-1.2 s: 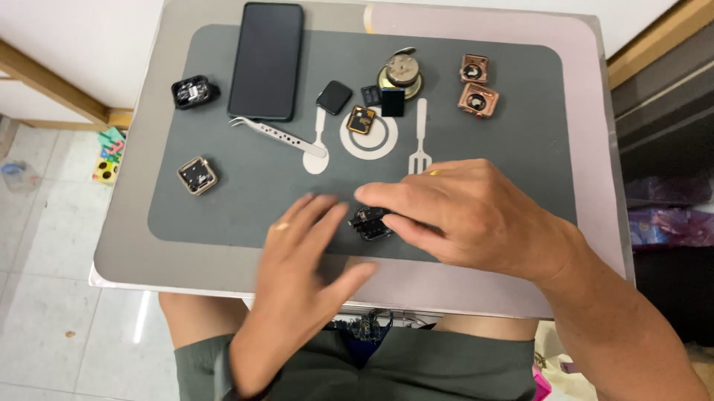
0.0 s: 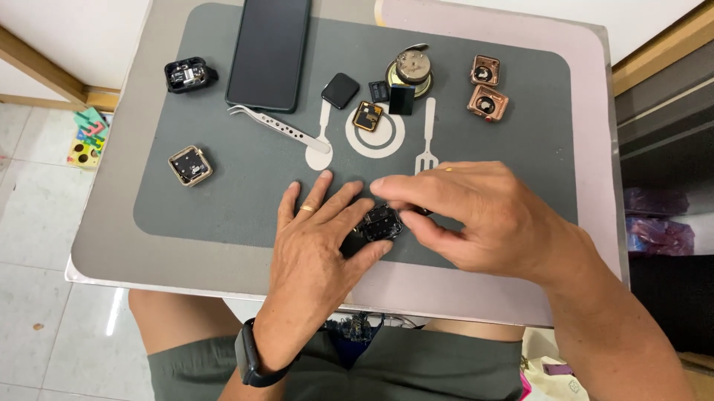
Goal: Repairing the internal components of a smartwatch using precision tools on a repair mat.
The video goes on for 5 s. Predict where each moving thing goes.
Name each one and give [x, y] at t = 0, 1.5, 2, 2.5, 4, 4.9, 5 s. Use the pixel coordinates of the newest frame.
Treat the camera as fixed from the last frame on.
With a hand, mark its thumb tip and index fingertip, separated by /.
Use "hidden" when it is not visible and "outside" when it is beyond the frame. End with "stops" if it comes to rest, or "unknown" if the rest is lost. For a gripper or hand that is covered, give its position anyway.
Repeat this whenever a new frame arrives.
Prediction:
right hand: [402, 206]/[380, 190] [398, 213]/[379, 195] [398, 208]/[384, 184] [402, 210]/[377, 190] [378, 243]/[398, 201] [394, 210]/[390, 202] [405, 203]/[384, 198]

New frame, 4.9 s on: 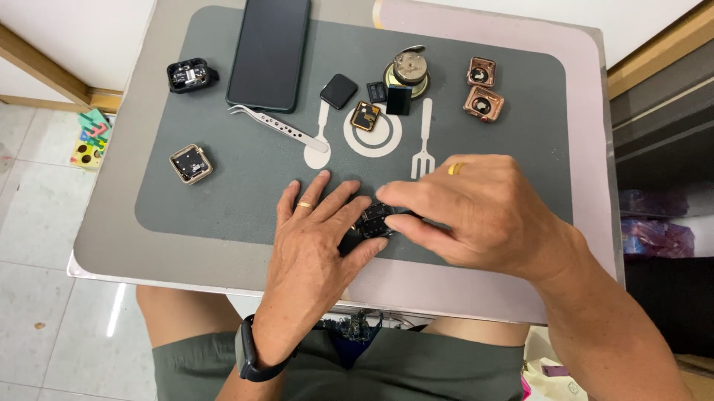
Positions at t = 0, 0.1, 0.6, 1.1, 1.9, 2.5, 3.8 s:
small black precision screwdriver: [404, 212] [407, 212] [417, 221] [417, 216] [418, 207] [401, 214] [404, 210]
right hand: [392, 206]/[388, 197] [403, 198]/[382, 193] [399, 205]/[369, 193] [390, 201]/[377, 193] [395, 201]/[381, 183] [397, 217]/[373, 191] [391, 205]/[381, 183]

